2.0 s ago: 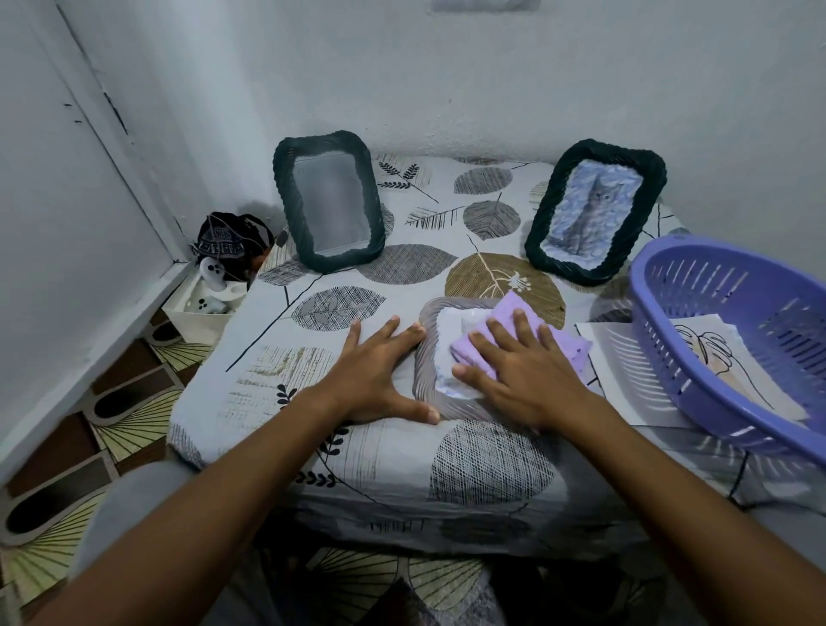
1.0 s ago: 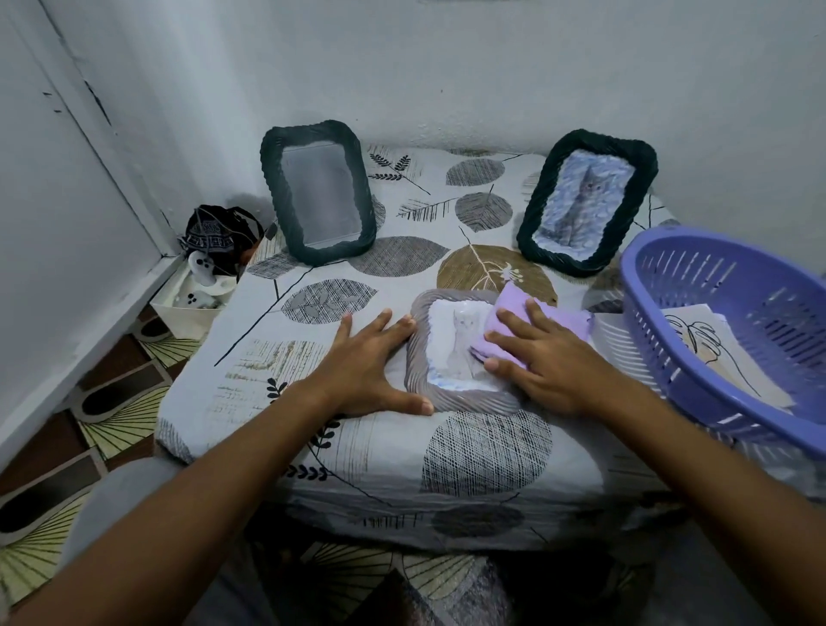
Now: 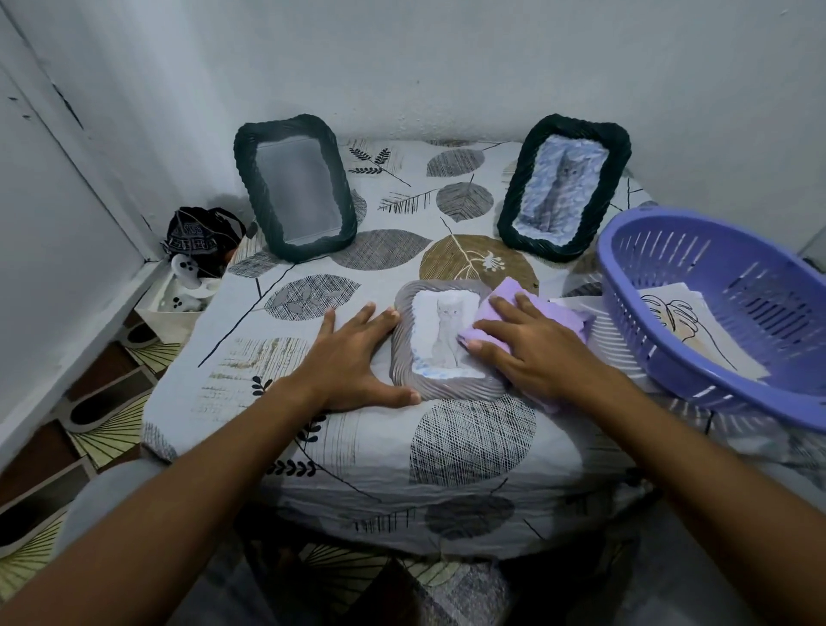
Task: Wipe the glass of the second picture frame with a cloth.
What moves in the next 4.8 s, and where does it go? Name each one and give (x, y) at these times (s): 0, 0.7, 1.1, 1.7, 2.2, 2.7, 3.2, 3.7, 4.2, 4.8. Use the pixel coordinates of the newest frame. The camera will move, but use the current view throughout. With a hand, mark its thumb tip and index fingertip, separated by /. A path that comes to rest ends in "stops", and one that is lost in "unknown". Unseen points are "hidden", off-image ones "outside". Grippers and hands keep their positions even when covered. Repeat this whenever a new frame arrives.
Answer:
lilac cleaning cloth: (527, 325) (539, 354) (524, 358) (487, 356) (475, 350) (476, 345) (470, 340) (471, 330) (469, 328) (467, 309)
left hand: (419, 397)/(398, 306) (421, 398)/(400, 306) (420, 399)/(399, 307) (419, 397)/(400, 308) (415, 406)/(399, 307) (409, 420)/(398, 308) stops
right hand: (469, 341)/(468, 324) (475, 388)/(475, 372) (469, 392)/(458, 366) (422, 396)/(417, 361) (427, 389)/(415, 357) (413, 384)/(408, 345) (400, 359)/(406, 331) (397, 344)/(414, 312) (395, 345)/(411, 313) (392, 321)/(416, 291)

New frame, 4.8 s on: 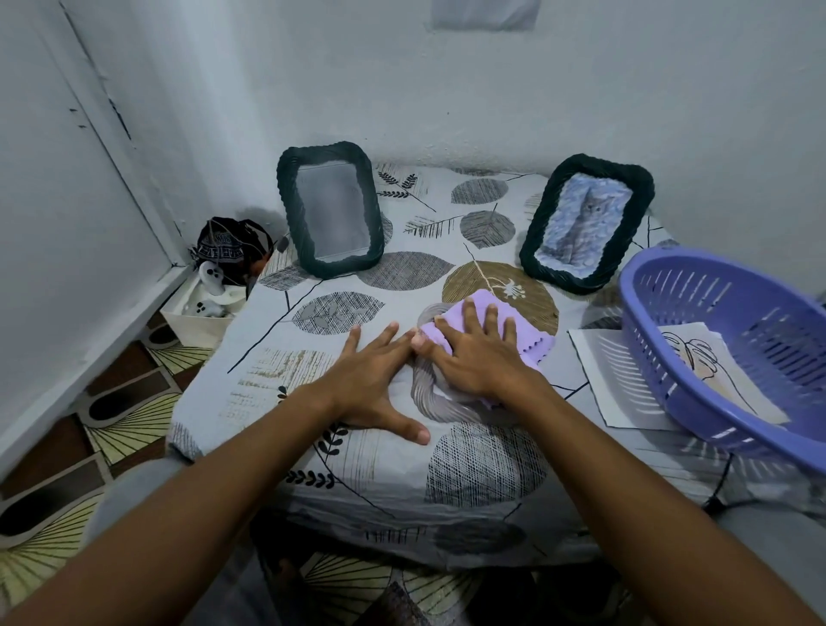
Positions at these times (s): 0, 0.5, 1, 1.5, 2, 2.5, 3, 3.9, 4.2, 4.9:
lilac cleaning cloth: (488, 333) (496, 330) (491, 341) (490, 332) (523, 343) (489, 353) (500, 372) (496, 374) (496, 374) (508, 379)
left hand: (431, 436)/(426, 329) (435, 418)/(425, 328) (434, 417)/(424, 329) (427, 429)/(426, 325) (440, 414)/(422, 330) (433, 413)/(423, 326) (423, 434)/(424, 328) (425, 435)/(424, 329) (424, 435)/(424, 329) (438, 418)/(424, 328)
right hand: (415, 341)/(438, 313) (420, 334)/(448, 303) (428, 354)/(434, 335) (425, 331)/(437, 311) (470, 329)/(482, 319) (434, 386)/(429, 356) (459, 410)/(442, 390) (450, 423)/(434, 394) (451, 440)/(437, 389) (459, 433)/(447, 393)

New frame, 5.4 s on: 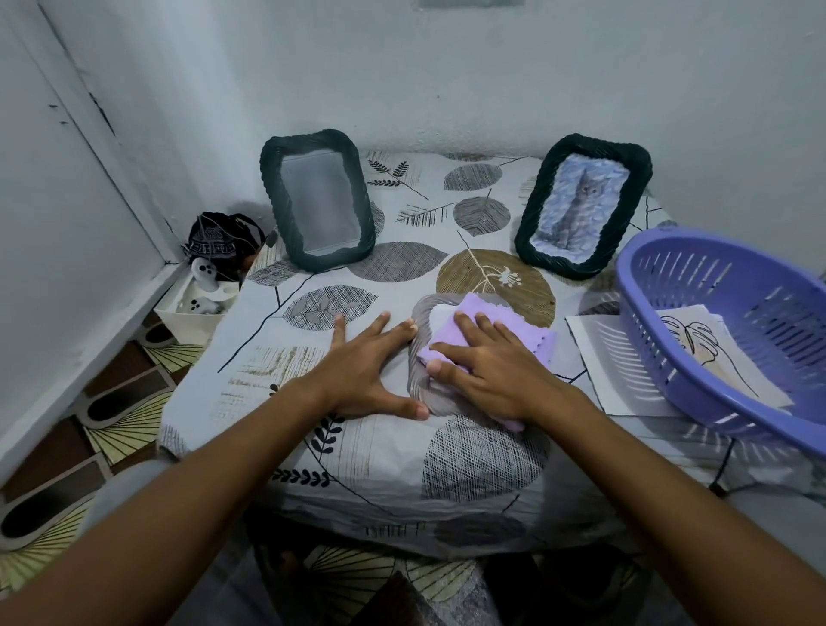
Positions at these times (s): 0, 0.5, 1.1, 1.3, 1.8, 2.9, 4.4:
lilac cleaning cloth: (490, 345) (493, 319) (535, 363) (540, 395) (539, 336) (504, 390) (544, 386)
right hand: (432, 363)/(425, 341) (434, 319)/(442, 301) (487, 364)/(486, 350) (485, 401)/(488, 377) (465, 321)/(483, 310) (432, 394)/(425, 366) (477, 379)/(487, 358)

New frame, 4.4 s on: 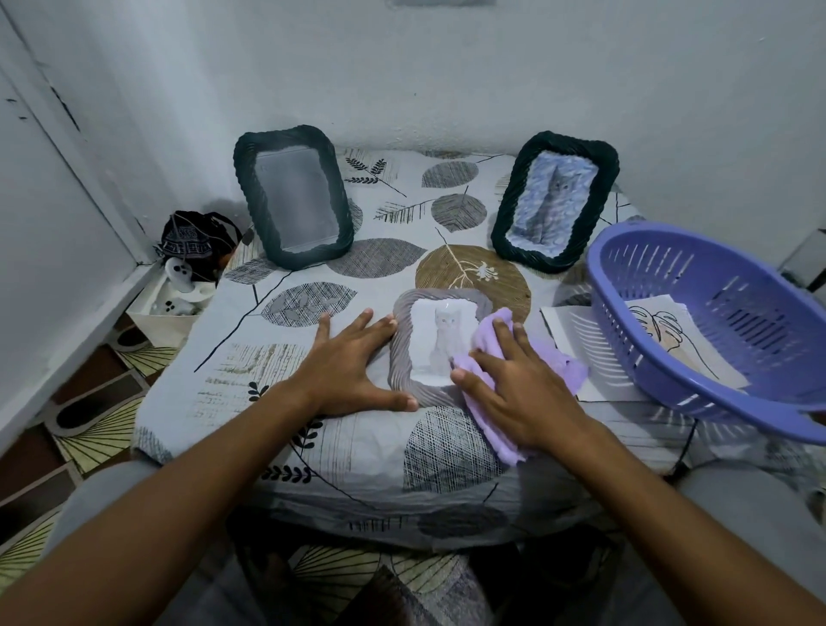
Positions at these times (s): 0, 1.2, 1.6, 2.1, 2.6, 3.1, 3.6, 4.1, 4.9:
lilac cleaning cloth: (519, 374) (532, 392) (530, 390) (525, 392) (482, 386) (479, 381) (481, 387) (466, 337) (465, 357)
left hand: (416, 403)/(398, 315) (417, 403)/(399, 315) (416, 404)/(398, 316) (413, 410)/(397, 316) (408, 420)/(397, 317) stops
right hand: (454, 368)/(465, 349) (460, 377)/(470, 360) (455, 372)/(472, 342) (452, 396)/(454, 361) (401, 393)/(409, 357) (400, 395)/(407, 359) (414, 403)/(413, 361) (389, 337)/(409, 308) (398, 373)/(413, 326)

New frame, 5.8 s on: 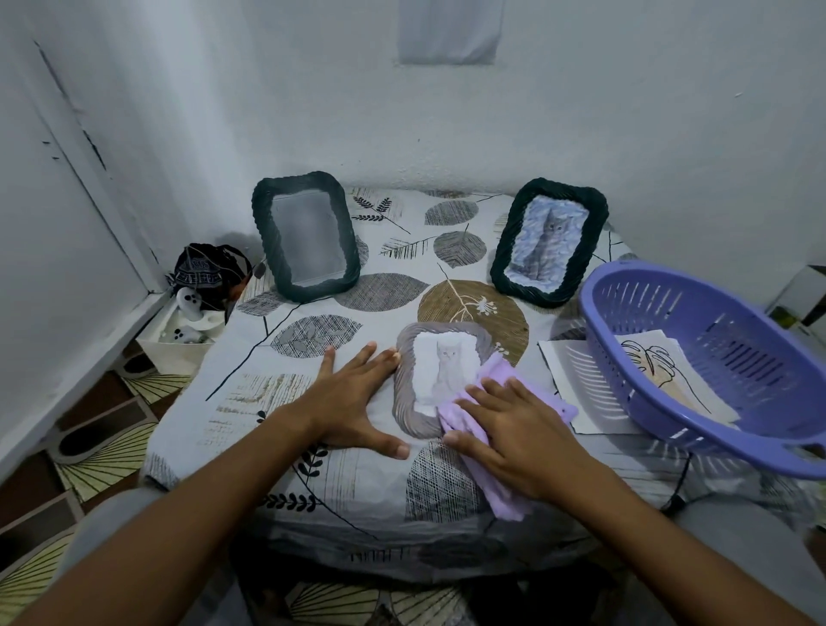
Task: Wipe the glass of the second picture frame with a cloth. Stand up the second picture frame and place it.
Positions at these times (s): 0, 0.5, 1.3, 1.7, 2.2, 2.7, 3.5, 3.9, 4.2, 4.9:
lilac cleaning cloth: (503, 423) (514, 422) (478, 331) (334, 341) (277, 360) (286, 381) (255, 372) stops
gray woven frame with cat picture: (447, 379) (447, 379) (447, 379) (447, 379) (447, 379) (447, 379) (445, 351) (450, 288) (443, 277) (434, 249)
left hand: (408, 450)/(399, 348) (410, 451)/(399, 349) (401, 320)/(413, 330) (293, 332)/(287, 310) (234, 340)/(230, 323) (267, 335)/(244, 307) (392, 322)/(402, 310) (387, 266)/(403, 279) (388, 254)/(413, 263) (393, 226)/(417, 232)
right hand: (450, 431)/(454, 400) (446, 443)/(455, 387) (500, 293)/(497, 310) (355, 305)/(357, 323) (292, 378)/(308, 362) (351, 343)/(364, 355) (488, 343)/(484, 343) (493, 289)/(502, 279) (490, 274)/(498, 264) (473, 261)/(467, 258)

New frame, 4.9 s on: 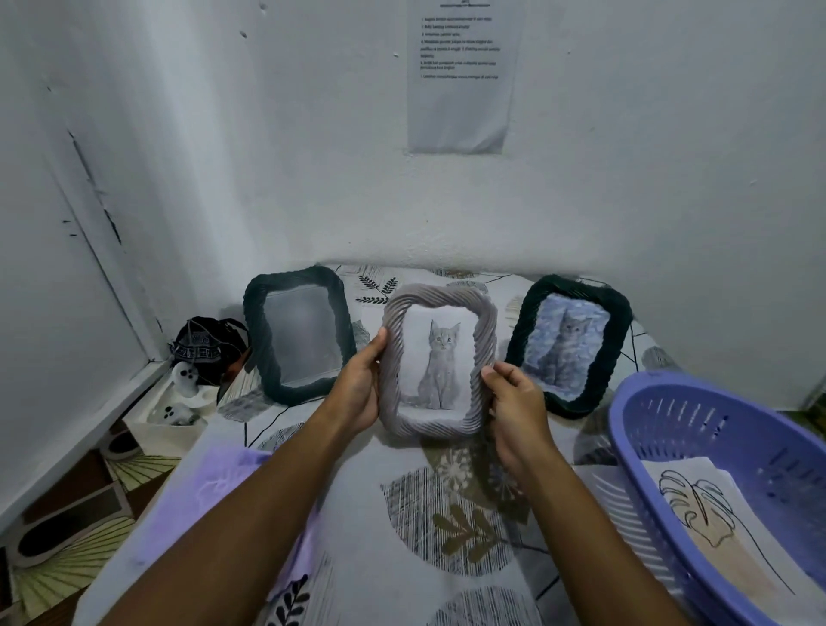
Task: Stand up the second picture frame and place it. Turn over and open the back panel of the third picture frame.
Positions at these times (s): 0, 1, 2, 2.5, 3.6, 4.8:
gray woven frame with cat picture: (436, 361) (433, 328) stops
dark green frame with cat picture: (568, 346) (568, 346) (560, 347) (563, 340) (440, 389) (439, 514)
left hand: (391, 331)/(419, 335) (394, 301)/(418, 307) (491, 268)/(495, 263) (544, 280)/(561, 306) (445, 353)/(426, 369) (368, 476)/(375, 477)
right hand: (482, 369)/(475, 364) (471, 334)/(477, 330) (596, 290)/(609, 294) (653, 294)/(603, 321) (460, 406)/(457, 368) (494, 505)/(499, 512)

